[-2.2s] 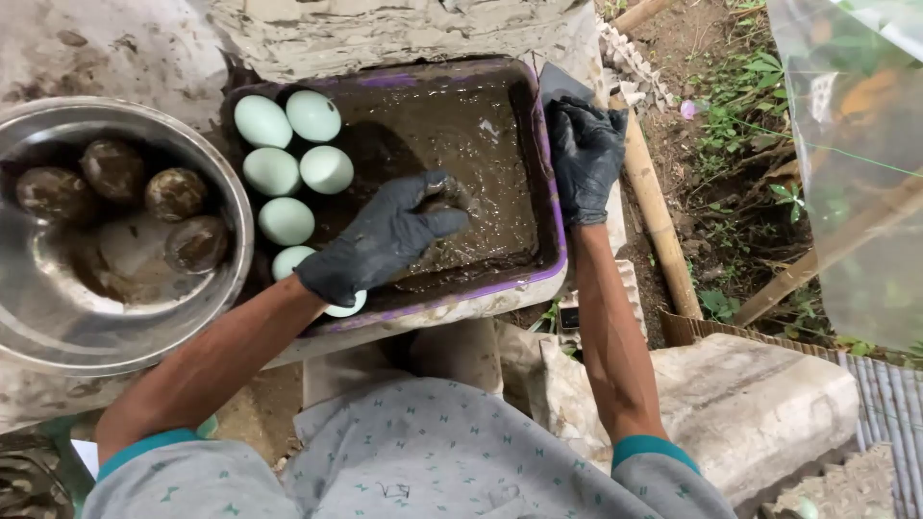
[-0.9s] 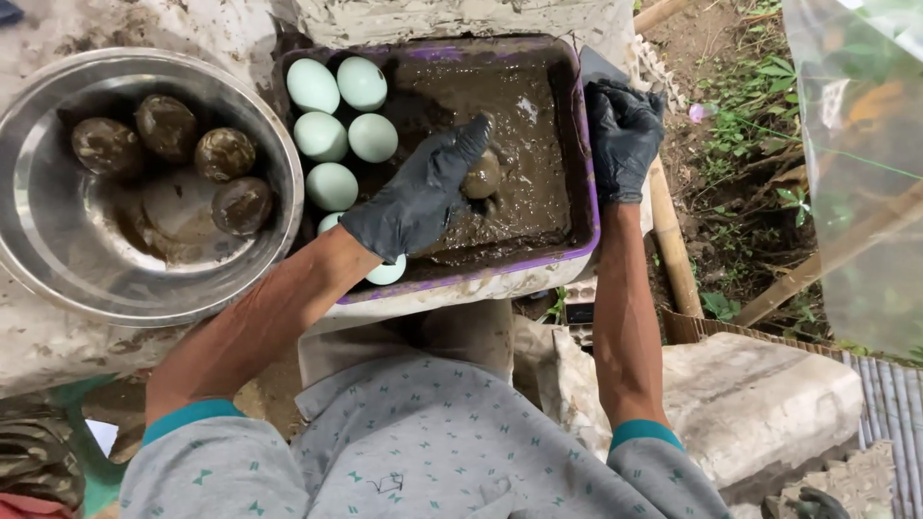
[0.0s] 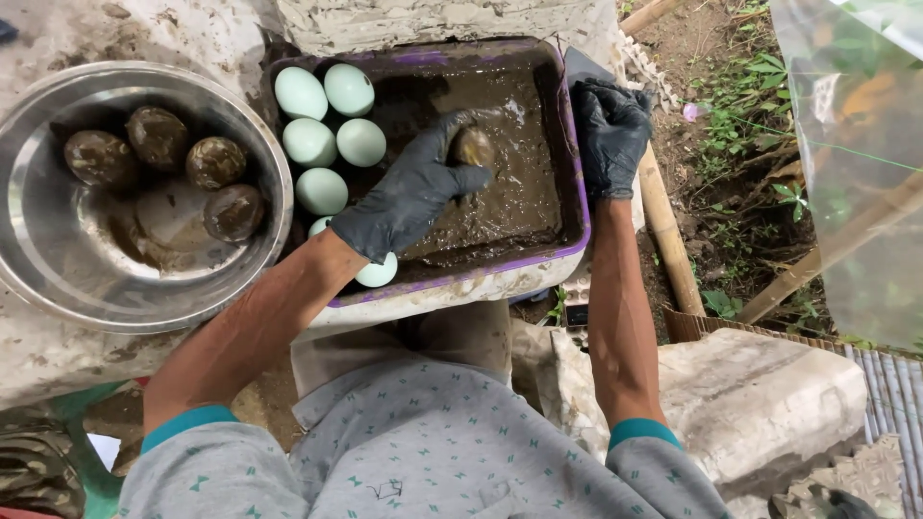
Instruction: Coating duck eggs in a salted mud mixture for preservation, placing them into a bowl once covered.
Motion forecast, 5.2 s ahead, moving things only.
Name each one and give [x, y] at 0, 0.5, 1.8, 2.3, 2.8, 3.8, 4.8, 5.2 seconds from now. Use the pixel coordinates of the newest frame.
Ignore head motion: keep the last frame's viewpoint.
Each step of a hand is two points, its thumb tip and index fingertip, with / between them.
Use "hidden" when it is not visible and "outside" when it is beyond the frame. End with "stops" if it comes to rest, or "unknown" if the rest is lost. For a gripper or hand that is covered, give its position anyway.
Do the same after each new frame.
mud-coated duck egg: [472, 147] [468, 169] [143, 232] [141, 221] stops
duck egg: [361, 141] [361, 141] [361, 141] [361, 141] [358, 140] [522, 81] [537, 218] [530, 202]
left hand: [487, 177]/[491, 120] [493, 150]/[498, 159] [190, 223]/[154, 185] [164, 227]/[127, 161] [389, 138]/[348, 149] [527, 60]/[532, 105] [529, 231]/[572, 204] [482, 204]/[525, 179]

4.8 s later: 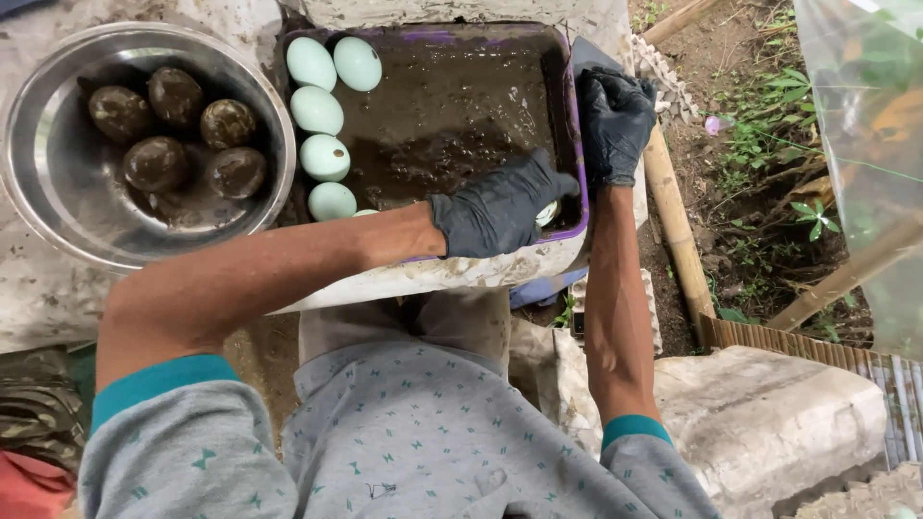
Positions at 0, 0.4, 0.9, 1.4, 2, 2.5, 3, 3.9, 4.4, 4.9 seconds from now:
duck egg: [542, 206] [536, 190] [527, 170] [518, 148] [501, 212] [518, 165] [497, 158] [244, 88] [196, 206] [192, 194]
left hand: [533, 218]/[576, 191] [488, 189]/[532, 166] [478, 213]/[498, 223] [518, 154]/[509, 173] [497, 212]/[508, 213] [538, 159]/[539, 174] [515, 122]/[502, 148] [269, 104]/[258, 108] [229, 209]/[228, 177] [192, 186]/[190, 174]
right hand: [594, 80]/[586, 72] [591, 80]/[586, 72] [592, 78]/[585, 73] [593, 79]/[586, 72] [592, 82]/[583, 73] [594, 79]/[590, 77] [597, 77]/[590, 75] [588, 80]/[583, 74] [590, 84]/[585, 77] [592, 52]/[586, 52]

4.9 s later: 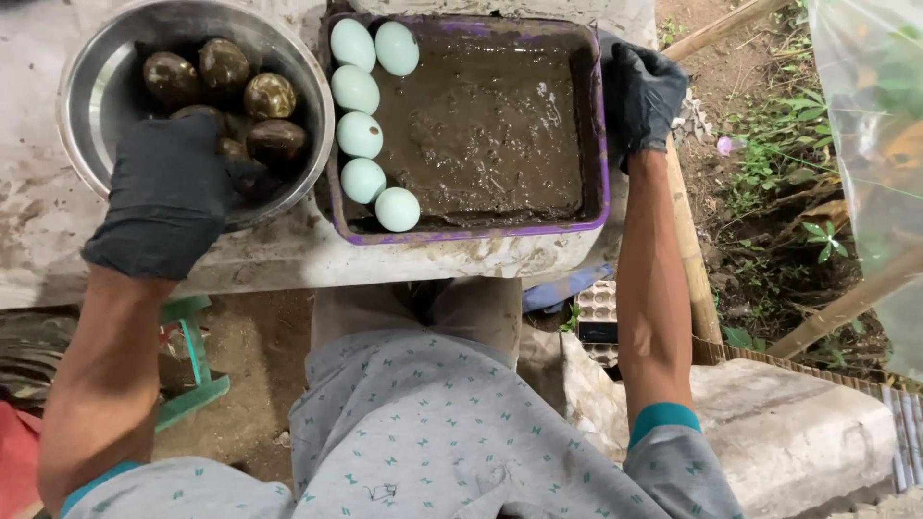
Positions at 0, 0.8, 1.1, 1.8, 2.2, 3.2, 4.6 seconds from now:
duck egg: [397, 48] [398, 42] [443, 49] [523, 63] [560, 67] [563, 123] hidden
left hand: [232, 148]/[231, 137] [414, 18]/[399, 55] [476, 47]/[503, 37] [508, 69]/[542, 41] [560, 62]/[551, 78] [579, 110]/[595, 99] [577, 176]/[603, 162]

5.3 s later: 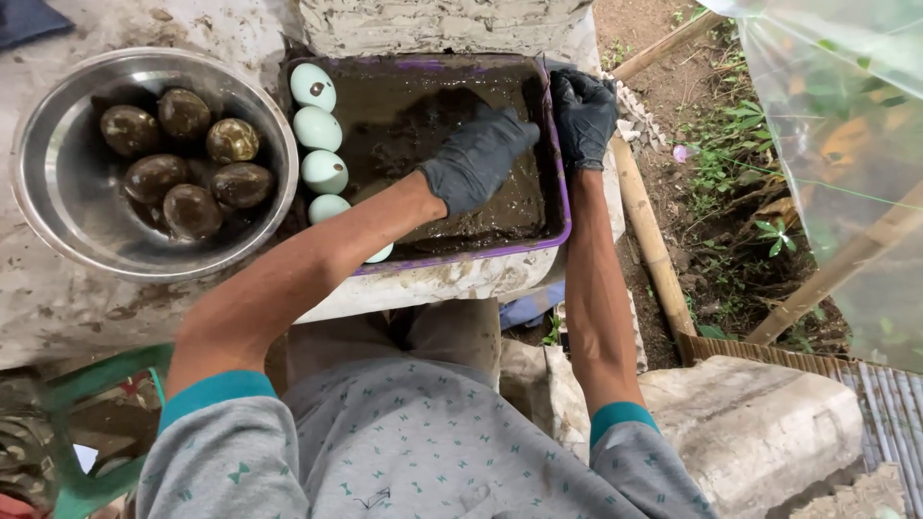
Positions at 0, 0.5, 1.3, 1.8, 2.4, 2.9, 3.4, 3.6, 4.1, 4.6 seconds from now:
duck egg: hidden [481, 121] [462, 94] [458, 112] [211, 105] [154, 146] [111, 176] stops
left hand: [512, 154]/[536, 132] [491, 83]/[506, 107] [478, 97]/[484, 77] [455, 55]/[481, 88] [246, 131]/[219, 65] [117, 165]/[71, 108] [192, 158]/[213, 107] [309, 195]/[334, 159] [369, 220]/[374, 228] [398, 99]/[403, 94]

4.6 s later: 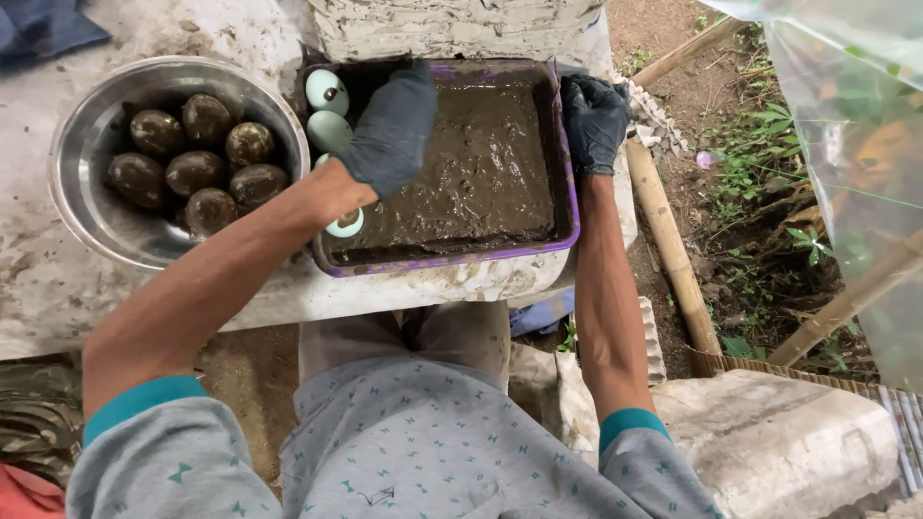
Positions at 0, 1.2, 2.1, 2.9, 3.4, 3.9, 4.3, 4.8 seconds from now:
duck egg: hidden [548, 198] [524, 169] [539, 198] [538, 179] [518, 202] [549, 212] [551, 218]
left hand: [410, 104]/[415, 99] [559, 207]/[570, 192] [558, 168]/[543, 173] [551, 214]/[549, 196] [548, 197]/[549, 169] [510, 225]/[553, 190] [547, 194]/[568, 190] [568, 229]/[540, 201]

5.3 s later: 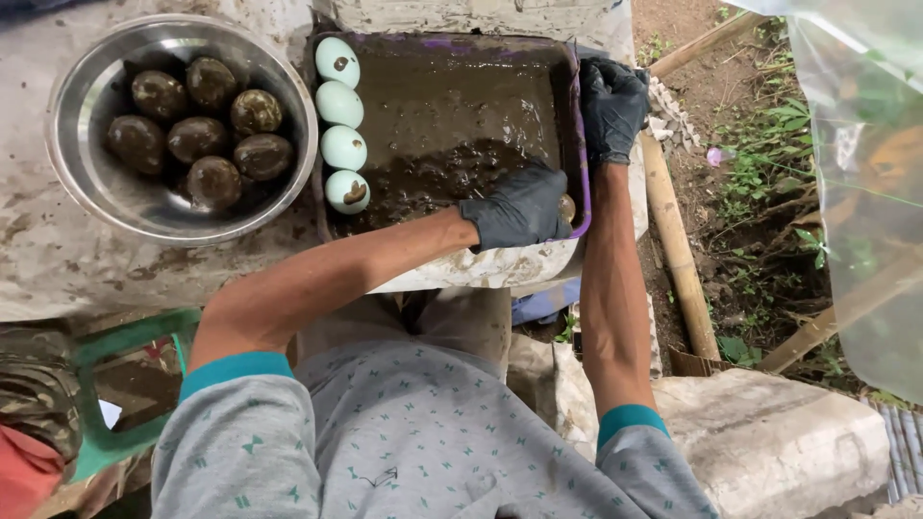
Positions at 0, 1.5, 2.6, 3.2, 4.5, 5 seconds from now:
duck egg: [560, 208] [174, 188] [159, 183] stops
pale blue duck egg: [348, 192] [348, 192] [418, 118] [507, 88] [536, 176] [530, 115]
left hand: [555, 225]/[543, 212] [170, 182]/[164, 163] [412, 156]/[433, 112] [506, 88]/[516, 88] [517, 207]/[570, 186] [552, 135]/[555, 84]

